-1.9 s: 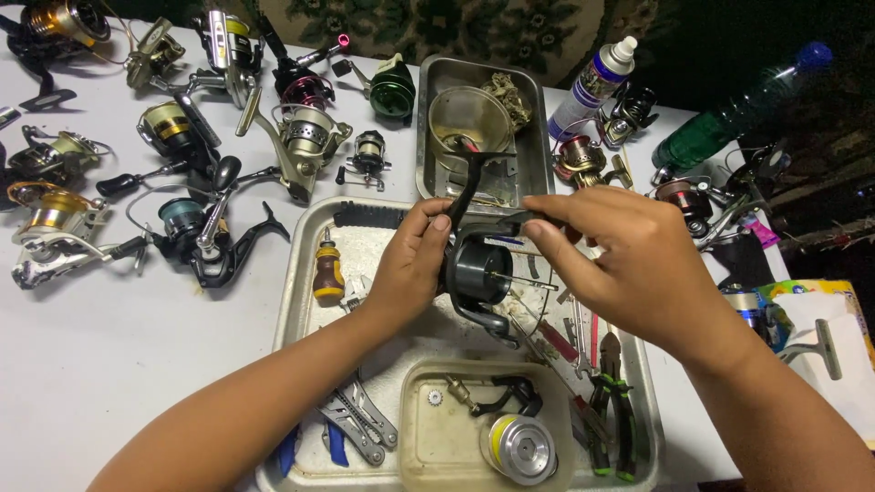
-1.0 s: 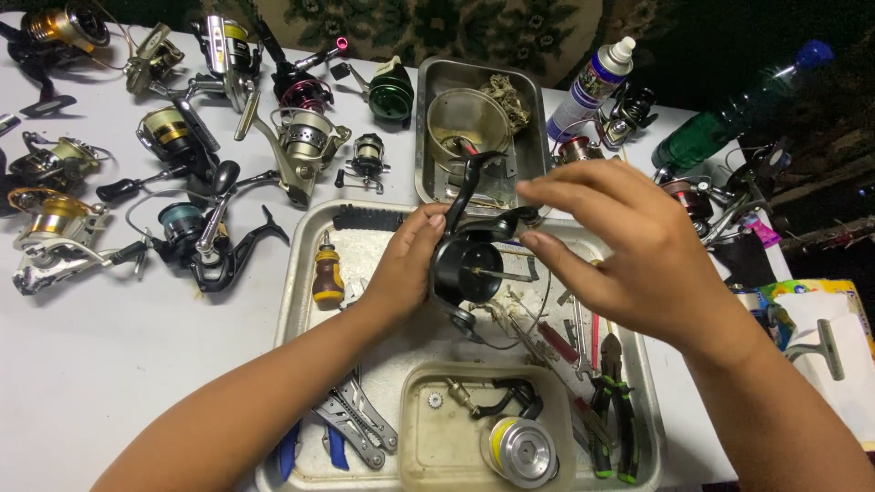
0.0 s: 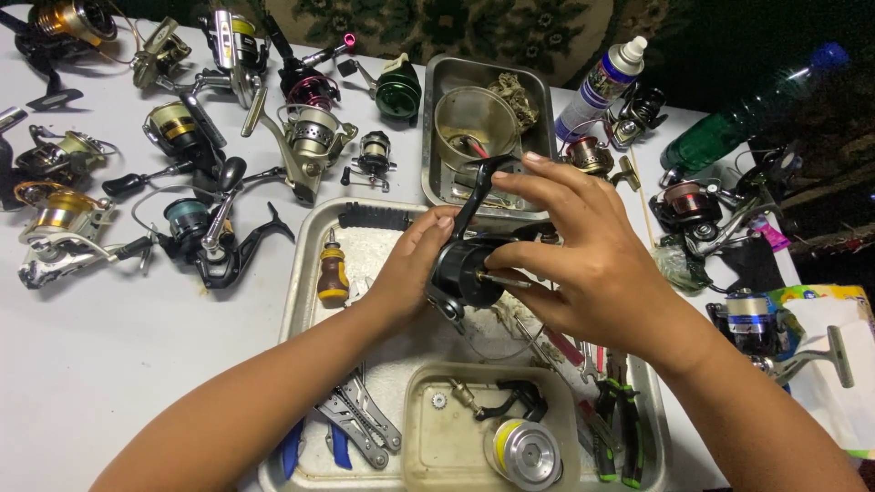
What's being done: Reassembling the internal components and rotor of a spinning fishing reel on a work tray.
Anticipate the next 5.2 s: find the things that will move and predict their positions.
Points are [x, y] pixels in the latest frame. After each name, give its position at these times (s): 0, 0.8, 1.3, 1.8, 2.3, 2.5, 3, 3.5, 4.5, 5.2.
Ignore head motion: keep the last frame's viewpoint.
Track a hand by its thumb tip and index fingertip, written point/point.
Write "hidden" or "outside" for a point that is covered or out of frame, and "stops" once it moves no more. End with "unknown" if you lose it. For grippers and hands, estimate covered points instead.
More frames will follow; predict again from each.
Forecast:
black spinning reel body with rotor: [462, 272] [463, 263] [454, 249] [458, 251] [449, 251] [458, 242] [440, 223] [432, 204] [428, 206] [458, 232]
left hand: [448, 220]/[469, 220] [441, 218]/[463, 214] [427, 204]/[458, 206] [434, 210]/[454, 207] [436, 208]/[459, 202] [430, 204]/[455, 209] [399, 195]/[442, 193] [405, 187]/[434, 186] [396, 187]/[419, 179] [450, 207]/[453, 191]
right hand: [495, 287]/[497, 262] [537, 265]/[539, 249] [602, 268]/[594, 238] [486, 260]/[493, 244] [461, 236]/[470, 258] [507, 267]/[517, 263] [579, 299]/[578, 258] [564, 320]/[561, 306] [506, 308]/[497, 306] [583, 221]/[574, 198]

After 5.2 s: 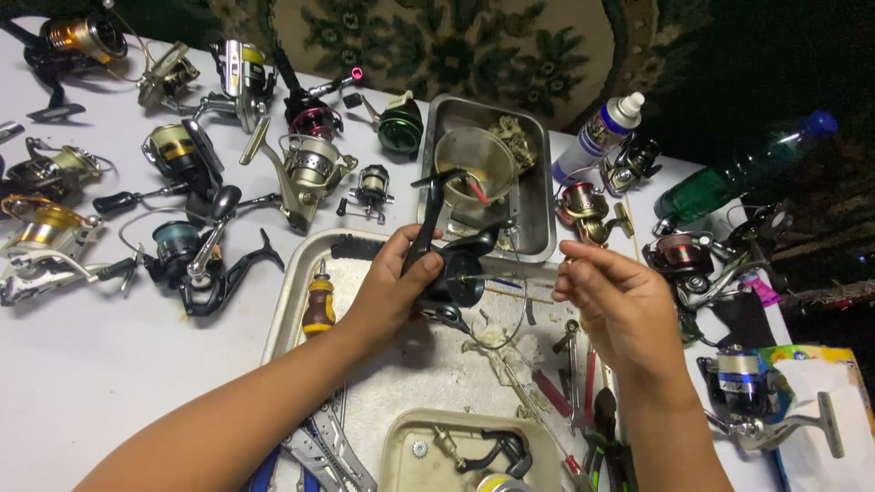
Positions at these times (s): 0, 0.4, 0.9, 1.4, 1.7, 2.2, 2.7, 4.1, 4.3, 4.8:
black spinning reel body with rotor: [451, 277] [458, 286] [457, 286] [460, 292] [458, 294] [458, 298] [468, 297] stops
small brass rotor nut: [567, 260] [561, 276] [543, 290] [514, 300] [502, 304] [488, 307] [499, 307] stops
left hand: [445, 253]/[449, 234] [466, 273]/[456, 250] [462, 266]/[450, 251] [467, 276]/[448, 253] [474, 286]/[452, 257] [474, 304]/[451, 260] [476, 323]/[462, 264] [476, 328]/[454, 271] stops
right hand: [577, 273]/[570, 249] [559, 286]/[562, 261] [546, 301]/[548, 275] [514, 309]/[515, 286] [505, 309]/[502, 288] [497, 314]/[494, 297] [506, 311]/[503, 296] [505, 308]/[500, 300] [510, 314]/[504, 303] [507, 312]/[505, 306]

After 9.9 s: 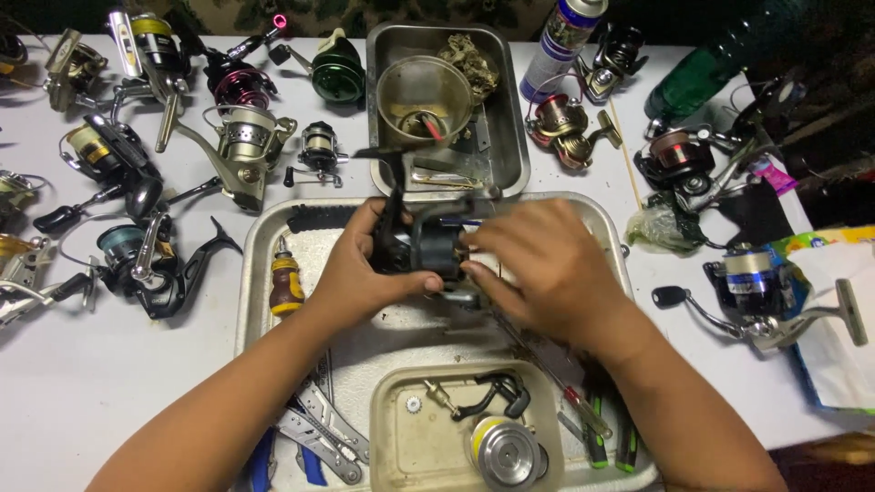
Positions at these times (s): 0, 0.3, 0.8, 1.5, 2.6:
black spinning reel body with rotor: [425, 247] [398, 214] [398, 226] [394, 221] [394, 217]
small brass rotor nut: [462, 249] [421, 209] [410, 223] [404, 215] [405, 210]
left hand: [440, 283]/[407, 223] [405, 241]/[368, 200] [393, 247]/[370, 195] [386, 240]/[366, 191] [380, 244]/[363, 198]
right hand: [470, 254]/[470, 241] [553, 236]/[549, 234] [491, 295]/[483, 290] [481, 297]/[485, 292] [664, 354]/[650, 340]

